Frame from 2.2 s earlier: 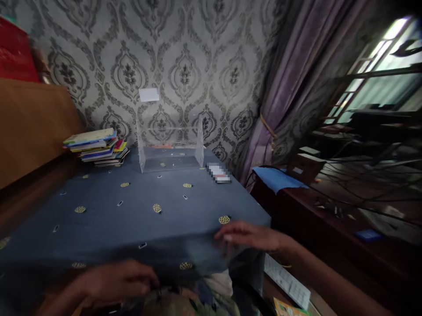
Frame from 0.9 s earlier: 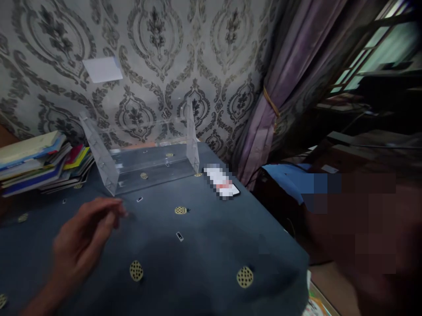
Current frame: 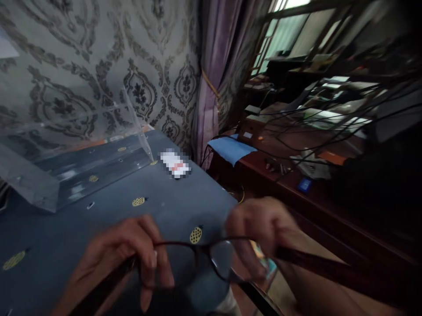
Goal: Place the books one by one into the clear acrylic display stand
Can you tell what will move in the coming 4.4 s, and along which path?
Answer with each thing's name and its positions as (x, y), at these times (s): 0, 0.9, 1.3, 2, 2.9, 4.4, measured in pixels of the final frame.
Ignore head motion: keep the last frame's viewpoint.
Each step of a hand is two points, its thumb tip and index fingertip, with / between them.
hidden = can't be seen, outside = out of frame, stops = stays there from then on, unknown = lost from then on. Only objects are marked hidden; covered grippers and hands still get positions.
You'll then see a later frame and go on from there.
dark-framed eyeglasses: hidden (243, 144) (239, 144) (239, 149) (232, 148) (177, 130)
left hand: (138, 240)/(138, 256) (156, 201)/(155, 200) (154, 204)/(156, 203) (156, 212)/(155, 212) (155, 214)/(155, 214) (121, 204)/(139, 189)
right hand: (280, 270)/(260, 268) (253, 153)/(254, 156) (251, 154)/(254, 152) (252, 155)/(252, 157) (233, 159)/(235, 155) unknown

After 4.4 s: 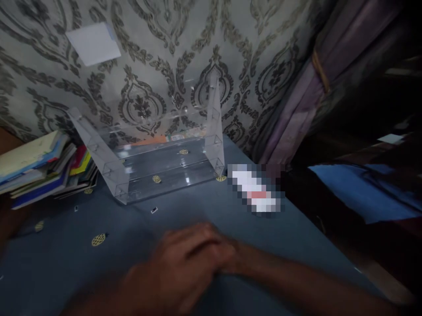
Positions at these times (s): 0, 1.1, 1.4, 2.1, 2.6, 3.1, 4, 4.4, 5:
cream paperback book: (26, 154) (12, 163) (13, 170) (111, 271) (187, 270) (190, 261) (186, 266) stops
left hand: (213, 267)/(245, 259) (36, 157)/(31, 155) (29, 179)/(25, 164) (93, 313)/(111, 282) (155, 313)/(183, 308) (158, 243)/(166, 229) (170, 234)/(171, 214) (190, 234)/(198, 213) (179, 231)/(186, 211)

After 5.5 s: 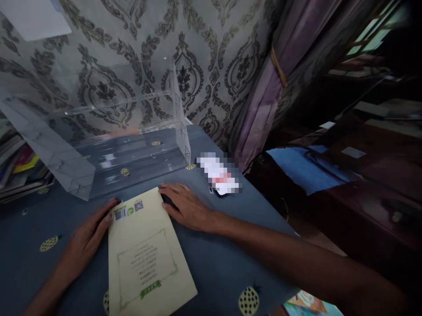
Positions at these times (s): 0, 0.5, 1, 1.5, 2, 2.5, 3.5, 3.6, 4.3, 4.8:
cream paperback book: (146, 250) (145, 249) (143, 241) (144, 235) (142, 234) (139, 235) (131, 243) (131, 243) (123, 239) (124, 231)
left hand: (109, 217)/(117, 200) (164, 290)/(175, 255) (165, 282)/(179, 250) (146, 223)/(154, 204) (154, 228)/(164, 212) (165, 292)/(178, 263) (129, 313)/(147, 292) outside/(137, 298) (81, 269)/(95, 250) (159, 247)/(151, 218)
right hand: (163, 205)/(156, 195) (163, 205)/(155, 195) (163, 206)/(155, 195) (166, 201)/(154, 194) (163, 205)/(152, 198) (163, 209)/(151, 202) (188, 280)/(158, 278) (187, 281)/(158, 280) outside (172, 216)/(161, 214)

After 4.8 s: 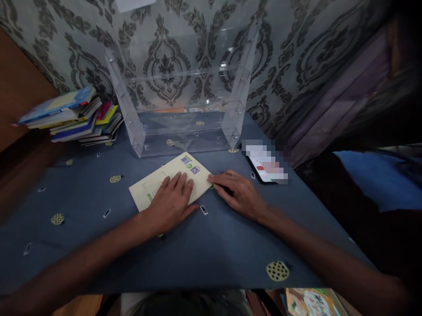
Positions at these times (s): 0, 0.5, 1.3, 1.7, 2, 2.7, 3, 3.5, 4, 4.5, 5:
cream paperback book: (171, 185) (174, 181) (175, 180) (174, 178) (173, 180) (185, 201) (189, 191) (188, 186) (185, 185) (187, 184) (188, 183)
left hand: (197, 206)/(193, 183) (189, 200)/(191, 182) (195, 192)/(195, 186) (194, 191)/(196, 185) (188, 192)/(188, 183) (173, 182)/(169, 180) (166, 175)/(167, 172) (163, 171)/(166, 168) (203, 224)/(199, 201) (205, 220)/(204, 205) (205, 217)/(207, 206)
right hand: (216, 184)/(205, 180) (218, 187)/(206, 183) (221, 178)/(211, 171) (219, 179)/(210, 173) (216, 189)/(208, 184) (211, 191)/(203, 176) (201, 178)/(192, 164) (195, 173)/(189, 163) (199, 173)/(193, 163) (213, 193)/(202, 189) (214, 197)/(203, 193)

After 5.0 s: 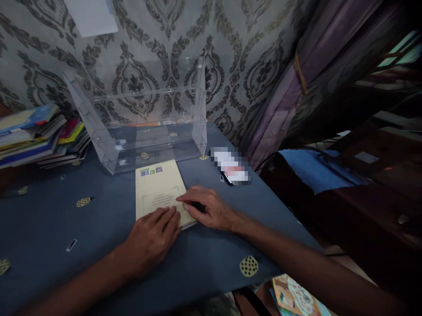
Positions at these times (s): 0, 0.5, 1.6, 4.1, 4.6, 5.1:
cream paperback book: (162, 195) (162, 195) (160, 200) (129, 203) (127, 198) (131, 206)
left hand: (179, 226)/(181, 215) (176, 225)/(178, 216) (177, 232)/(174, 221) (139, 243)/(145, 216) (135, 243)/(142, 219) (133, 242)/(141, 219)
right hand: (186, 205)/(176, 203) (184, 198)/(178, 202) (183, 196)/(184, 203) unknown

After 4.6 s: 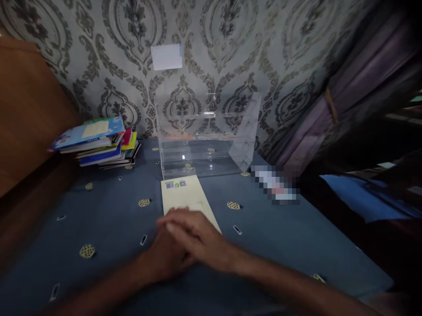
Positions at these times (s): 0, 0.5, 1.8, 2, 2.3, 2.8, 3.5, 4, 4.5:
cream paperback book: (187, 205) (189, 212) (189, 211) (188, 211) (189, 212) (191, 212) (187, 221) (185, 214) (191, 209)
left hand: (201, 249)/(203, 227) (201, 247)/(204, 226) (194, 217)/(198, 208) (172, 199)/(172, 187) (178, 233)/(181, 219) (190, 256)/(193, 243) (193, 245)/(190, 227) (199, 238)/(195, 216) (198, 216)/(198, 212)
right hand: (168, 221)/(157, 217) (192, 190)/(185, 183) (202, 192)/(193, 184) (204, 197)/(195, 188) (205, 200)/(196, 190) (212, 215)/(201, 203) (212, 300)/(197, 273) (204, 303)/(192, 296) (229, 230)/(221, 232)

